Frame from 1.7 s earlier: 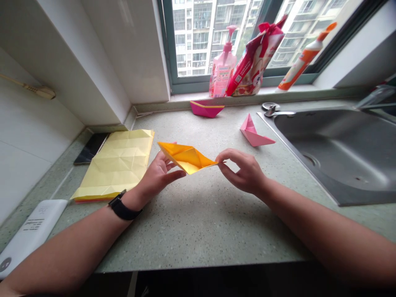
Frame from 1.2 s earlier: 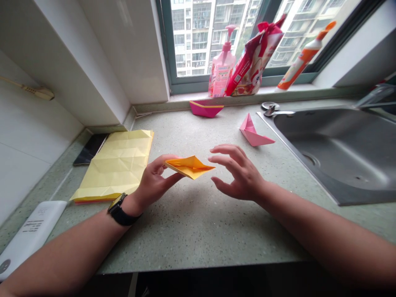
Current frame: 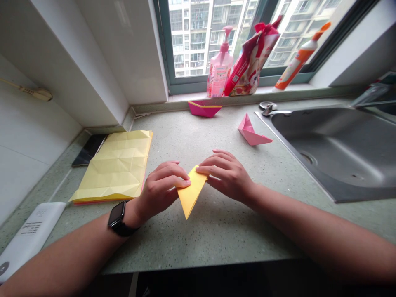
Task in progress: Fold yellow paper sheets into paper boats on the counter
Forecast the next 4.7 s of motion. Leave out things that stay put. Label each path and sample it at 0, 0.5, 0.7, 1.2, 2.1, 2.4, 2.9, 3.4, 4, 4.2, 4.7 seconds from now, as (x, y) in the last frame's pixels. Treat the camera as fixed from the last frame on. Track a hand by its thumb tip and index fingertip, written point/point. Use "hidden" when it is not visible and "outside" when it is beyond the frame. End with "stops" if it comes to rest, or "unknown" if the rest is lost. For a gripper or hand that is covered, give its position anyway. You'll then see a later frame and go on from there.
orange-yellow paper boat: (191, 191) (197, 155) (189, 149) (194, 177) (196, 187) (192, 176) (193, 167) (196, 167) (195, 169) (206, 159) (270, 110)
left hand: (190, 187)/(189, 189) (185, 169)/(177, 151) (191, 176)/(186, 160) (193, 175)/(195, 170) (188, 177)/(190, 180) (186, 173)/(186, 175) (180, 171)/(181, 161) (183, 172)/(183, 163) (186, 172)/(188, 161) (174, 160)/(175, 151) (225, 132)/(217, 132)
right hand: (201, 175)/(196, 175) (211, 162)/(210, 166) (204, 167)/(204, 170) (200, 171)/(201, 174) (203, 164)/(202, 162) (202, 191)/(197, 178) (208, 166)/(205, 165) (207, 166)/(203, 160) (201, 166)/(203, 170) (214, 155)/(213, 157) (284, 112)/(278, 115)

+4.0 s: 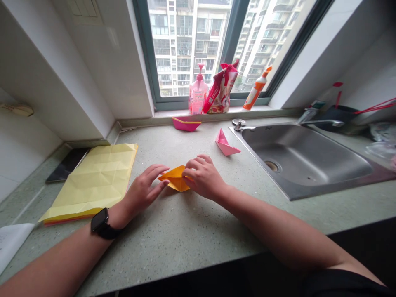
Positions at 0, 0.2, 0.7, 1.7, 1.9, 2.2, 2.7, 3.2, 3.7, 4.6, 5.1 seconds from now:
orange-yellow paper boat: (177, 178) (187, 169) (236, 127) (211, 144) (199, 156) (194, 163) (191, 168) (189, 171) (190, 174) stops
light pink paper boat: (225, 145) (225, 145) (225, 145) (191, 155) (185, 165) (174, 183) (171, 174) (172, 172) (172, 168) (176, 169) (176, 171)
left hand: (168, 181)/(170, 171) (156, 170)/(158, 163) (203, 145)/(197, 145) (186, 159)/(185, 157) unknown
right hand: (182, 175)/(185, 179) (194, 164)/(193, 167) (245, 129)/(242, 131) (214, 142)/(213, 146) (202, 154)/(203, 158) (196, 162)/(198, 164) (194, 167)/(197, 168) (192, 174)/(194, 175) (191, 177)/(190, 178) (193, 173)/(201, 182) (194, 173)/(204, 182)

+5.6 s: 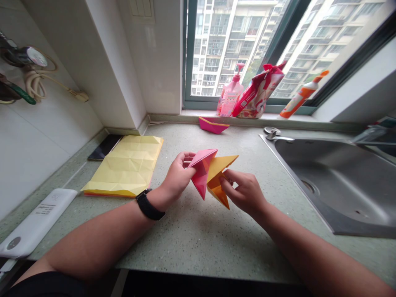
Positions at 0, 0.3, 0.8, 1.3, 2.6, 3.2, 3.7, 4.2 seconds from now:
orange-yellow paper boat: (217, 177) (217, 178) (218, 179) (217, 177) (209, 173) (213, 174) (213, 177) (224, 177)
light pink paper boat: (202, 172) (201, 173) (202, 171) (204, 167) hidden (213, 193) (213, 198) (223, 193)
left hand: (203, 166)/(197, 158) (203, 167)/(197, 159) (201, 168)/(197, 159) (204, 169)/(198, 157) (205, 165)/(200, 163) (209, 177)/(208, 172) (211, 180)/(214, 172) (211, 188)/(218, 177)
right hand: (221, 179)/(230, 189) (220, 180)/(228, 190) (220, 179)/(226, 190) (219, 179)/(223, 188) (220, 170)/(223, 175) (216, 170)/(213, 176) (218, 181)/(209, 174) (233, 164)/(236, 169)

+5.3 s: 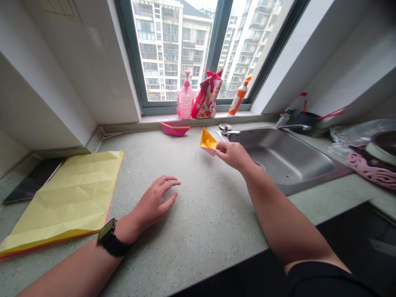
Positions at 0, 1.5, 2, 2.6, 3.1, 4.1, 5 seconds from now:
creased pale yellow paper sheet: (74, 196) (74, 196) (74, 196) (74, 196) (74, 196) (85, 184) (170, 201)
left hand: (175, 193)/(182, 186) (176, 194)/(182, 187) (176, 192)/(181, 190) (168, 180)/(172, 179) (109, 177)/(105, 177) (92, 174)/(95, 178) (155, 208)/(158, 190)
right hand: (213, 153)/(216, 155) (219, 140)/(214, 144) (183, 169)/(185, 174) (186, 154)/(190, 157) (187, 152)/(190, 153) (174, 157)/(179, 163) (186, 162)/(187, 150)

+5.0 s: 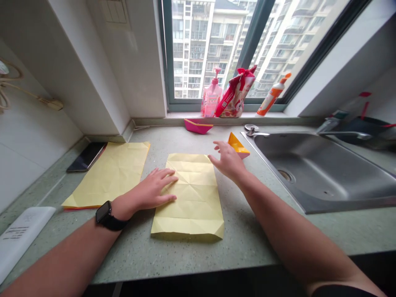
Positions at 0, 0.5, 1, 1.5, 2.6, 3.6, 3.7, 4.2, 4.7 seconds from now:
creased pale yellow paper sheet: (189, 193) (187, 189) (186, 182) (184, 172) (185, 178) (186, 180) (185, 180) (188, 170) (200, 129)
left hand: (175, 197)/(178, 181) (173, 181)/(173, 164) (172, 185)/(174, 157) (175, 199)/(178, 170) (177, 190)/(178, 179) (170, 176)/(171, 174) (170, 174)/(171, 174) (168, 167)/(169, 158) (155, 157)/(144, 140)
right hand: (207, 159)/(209, 147) (190, 180)/(191, 165) (191, 172)/(191, 158) (196, 186)/(192, 164) (202, 170)/(201, 156) (206, 160)/(205, 148) (207, 157)/(206, 152) (206, 152)/(209, 155) (213, 151)/(206, 147)

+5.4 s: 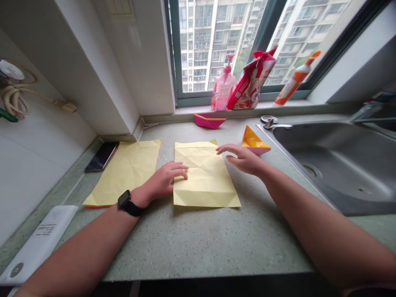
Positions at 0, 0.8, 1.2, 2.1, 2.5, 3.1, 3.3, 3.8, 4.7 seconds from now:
creased pale yellow paper sheet: (203, 172) (202, 172) (200, 167) (203, 184) (204, 181) (195, 165) (191, 164) (195, 171) (193, 172)
left hand: (183, 181)/(186, 183) (188, 181)/(180, 188) (179, 163)/(174, 161) (185, 197)/(191, 196) (187, 189)/(187, 189) (176, 167)/(165, 148) (174, 168)/(165, 144) (187, 184)/(186, 178) (193, 203)/(204, 193)
right hand: (226, 160)/(215, 158) (215, 173)/(213, 170) (219, 158)/(214, 162) (207, 180)/(209, 173) (209, 177)/(210, 174) (227, 143)/(213, 145) (221, 148)/(221, 134) (203, 179)/(202, 169) (203, 189)/(199, 168)

